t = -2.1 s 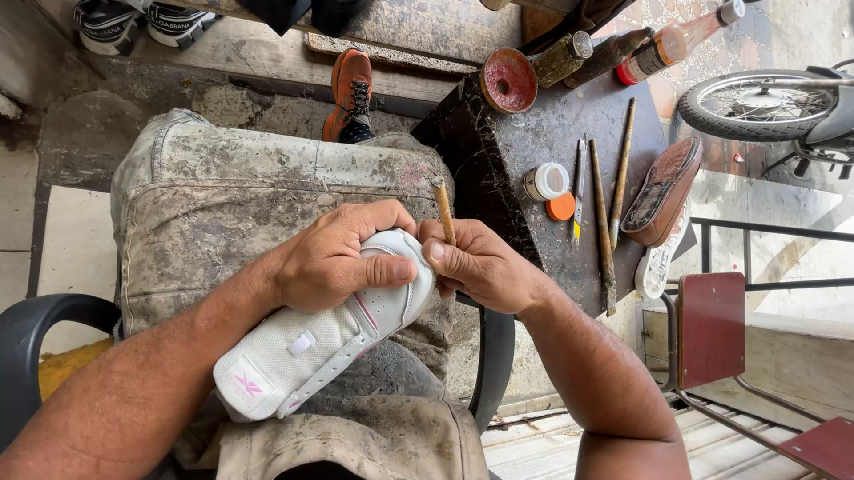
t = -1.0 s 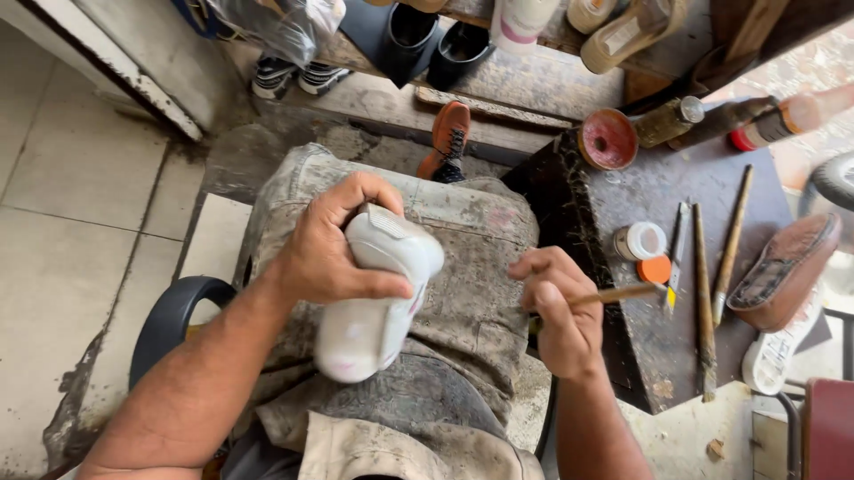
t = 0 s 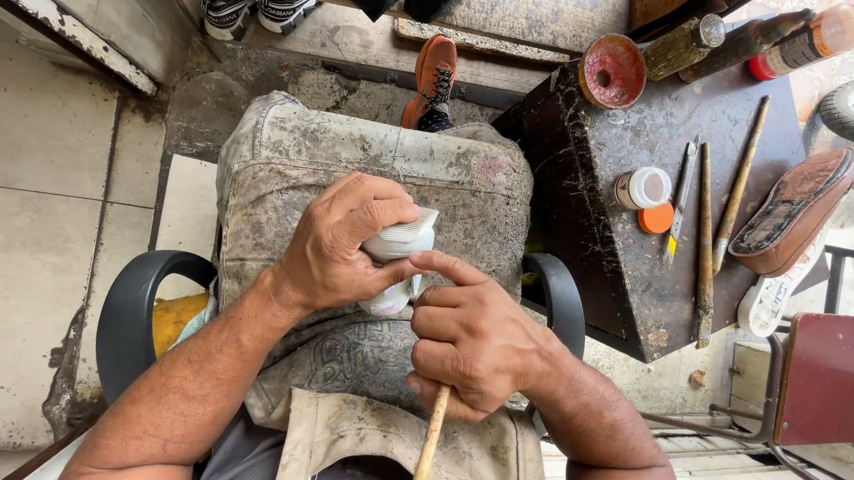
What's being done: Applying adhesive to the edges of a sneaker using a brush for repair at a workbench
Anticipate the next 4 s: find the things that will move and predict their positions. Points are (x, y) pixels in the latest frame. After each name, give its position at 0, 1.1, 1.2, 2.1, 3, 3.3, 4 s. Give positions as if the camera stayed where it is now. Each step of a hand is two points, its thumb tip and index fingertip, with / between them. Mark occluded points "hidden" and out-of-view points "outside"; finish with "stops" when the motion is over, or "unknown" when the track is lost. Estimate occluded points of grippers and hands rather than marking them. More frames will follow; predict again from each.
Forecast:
white and pink sneaker: (396, 260) (390, 260) (390, 260) (394, 260) (398, 252) (378, 258) (366, 280)
wooden glue brush: (442, 400) (535, 272) (526, 266) (519, 250) (510, 162) (497, 199) (474, 227)
left hand: (428, 263)/(418, 214) (431, 263)/(416, 214) (431, 263)/(418, 214) (445, 259)/(434, 214) (456, 241)/(446, 189) (451, 239)/(467, 182) (444, 248)/(458, 208)
right hand: (407, 380)/(444, 365) (498, 255)/(498, 263) (493, 249)/(488, 252) (436, 217)/(463, 218) (494, 183)/(489, 158) (502, 209)/(490, 200) (484, 241)/(473, 237)

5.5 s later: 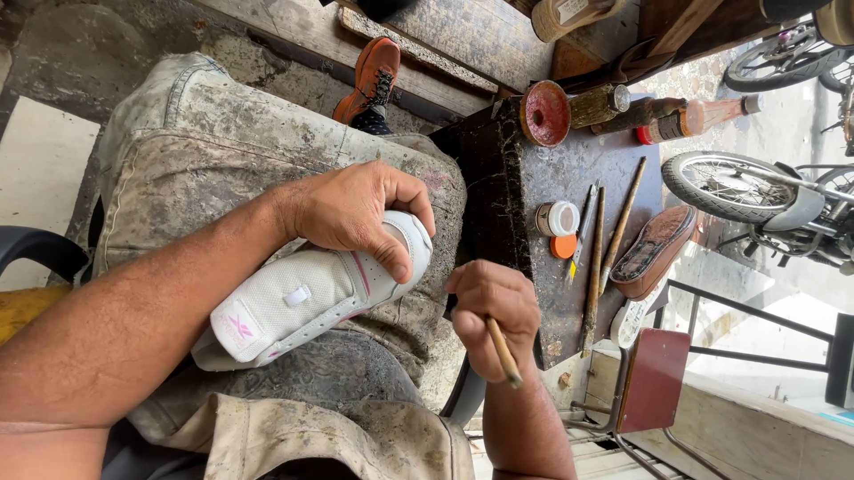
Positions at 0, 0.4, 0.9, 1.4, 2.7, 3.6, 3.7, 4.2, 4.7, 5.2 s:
white and pink sneaker: (320, 293) (336, 284) (410, 240) (417, 236) (411, 242) (396, 237) (393, 237) (390, 235) (388, 234) (386, 228)
wooden glue brush: (494, 333) (502, 303) (543, 261) (489, 261) (516, 221) (447, 211) (446, 214) (441, 215) stops
left hand: (411, 275)/(428, 231) (422, 262)/(419, 197) (423, 235)/(377, 199) (426, 233)/(383, 208) (428, 260)/(385, 221) (368, 208)/(367, 213) (369, 204)/(366, 215) (372, 205)/(361, 216) (375, 204)/(362, 211) (375, 202)/(363, 205)
right hand: (456, 319)/(451, 321) (483, 295)/(445, 279) (498, 271)/(513, 258) (402, 322)/(445, 289) (440, 255)/(487, 230) (380, 251)/(427, 227) (378, 248)/(425, 230) (376, 240)/(418, 235) (375, 237)/(417, 232) (372, 233)/(414, 229)

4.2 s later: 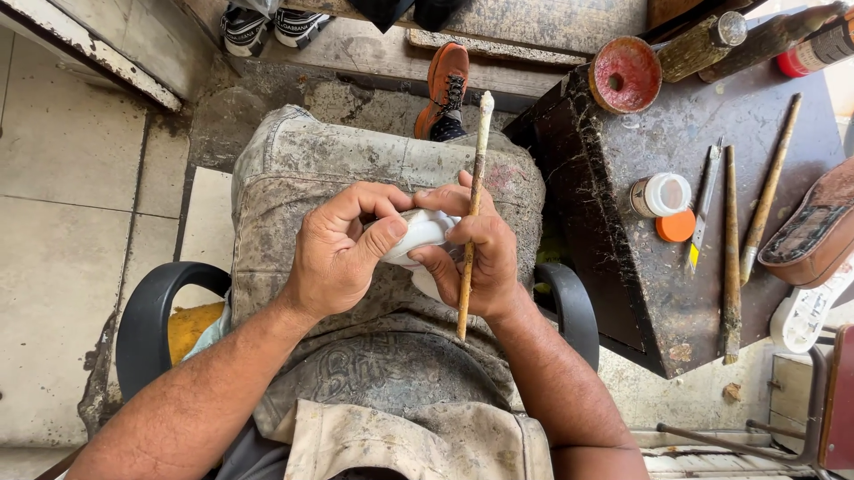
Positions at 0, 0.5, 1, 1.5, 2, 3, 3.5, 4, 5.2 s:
white and pink sneaker: (424, 243) (422, 242) (420, 236) (473, 239) (461, 255) (438, 266) (416, 251) (446, 199) (471, 207)
wooden glue brush: (474, 216) (472, 217) (468, 217) (556, 213) (520, 218) (486, 212) (504, 230) (539, 231) (567, 236)
left hand: (402, 216)/(396, 227) (403, 214)/(396, 223) (403, 213)/(396, 217) (465, 271)/(451, 175) (479, 270)/(451, 214) (444, 241)/(451, 214) (449, 292)/(484, 230) (471, 301)/(486, 232) (475, 264)/(507, 246)
right hand: (410, 249)/(450, 239) (410, 246)/(450, 237) (409, 242)/(448, 233) (509, 218)/(558, 206) (510, 220)/(539, 193) (502, 212)/(528, 188) (495, 293)/(514, 223) (522, 238)/(543, 223) (533, 242)/(559, 233)

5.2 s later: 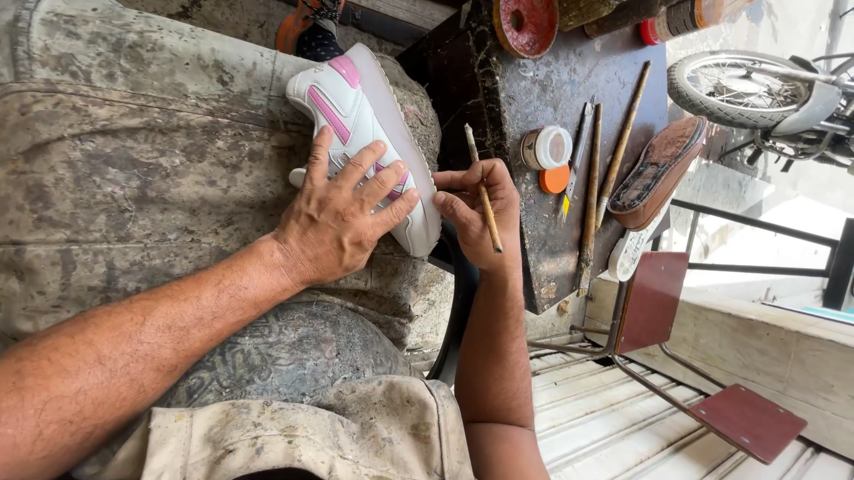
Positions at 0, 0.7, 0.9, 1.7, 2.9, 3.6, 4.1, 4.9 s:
white and pink sneaker: (367, 149) (370, 146) (374, 146) (377, 160) (389, 156) stops
wooden glue brush: (483, 188) (494, 188) (541, 227) (574, 259) (575, 252) stops
flat metal tool with yellow tip: (576, 160) (576, 160) (576, 160) (576, 160) (590, 160) (670, 238) (670, 241) (641, 176)
left hand: (374, 217)/(410, 197) (409, 219)/(416, 197) (441, 203)/(444, 172) (455, 195)/(429, 178) (441, 204)/(437, 183) (436, 220)/(444, 192) (442, 199)/(439, 193) (431, 208)/(437, 192)
right hand: (436, 191)/(462, 182) (439, 191)/(464, 181) (484, 213)/(496, 211) (560, 189)/(568, 186) (580, 196)/(591, 182) (642, 225)/(642, 218) (626, 214)/(621, 200) (594, 160)/(599, 153)

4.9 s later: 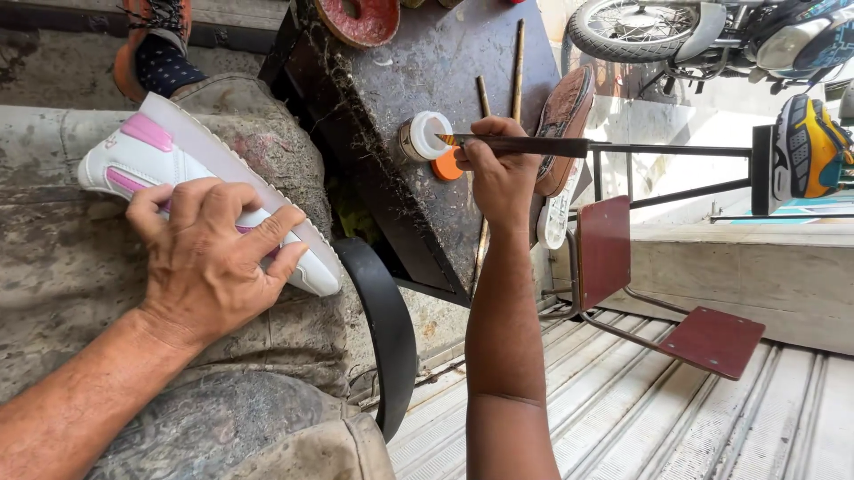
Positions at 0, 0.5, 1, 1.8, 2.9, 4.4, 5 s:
flat metal tool with yellow tip: (520, 144) (499, 127) (520, 147) (309, 313) (293, 302) (286, 304) (296, 315)
right hand: (473, 139)/(474, 130) (454, 133)/(453, 125) (487, 144)/(491, 135) (389, 285)/(392, 269) (329, 262)/(333, 256) (323, 260)/(327, 263) (331, 267)/(336, 272)

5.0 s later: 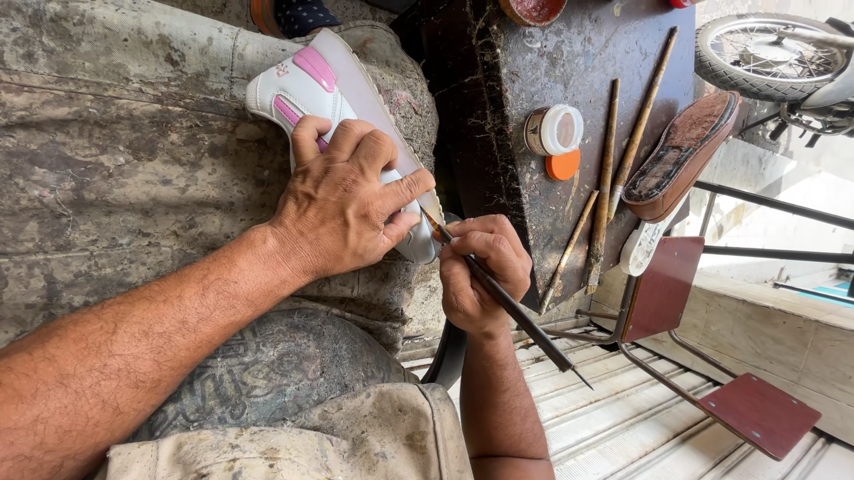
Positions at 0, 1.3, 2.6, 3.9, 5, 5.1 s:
flat metal tool with yellow tip: (504, 297) (506, 304) (501, 306) (667, 168) (525, 298) (521, 296)
right hand: (450, 242)/(455, 249) (453, 247)/(453, 253) (448, 245)/(449, 251) (611, 148)/(624, 145) (473, 259)/(479, 259) (470, 257)/(475, 256)

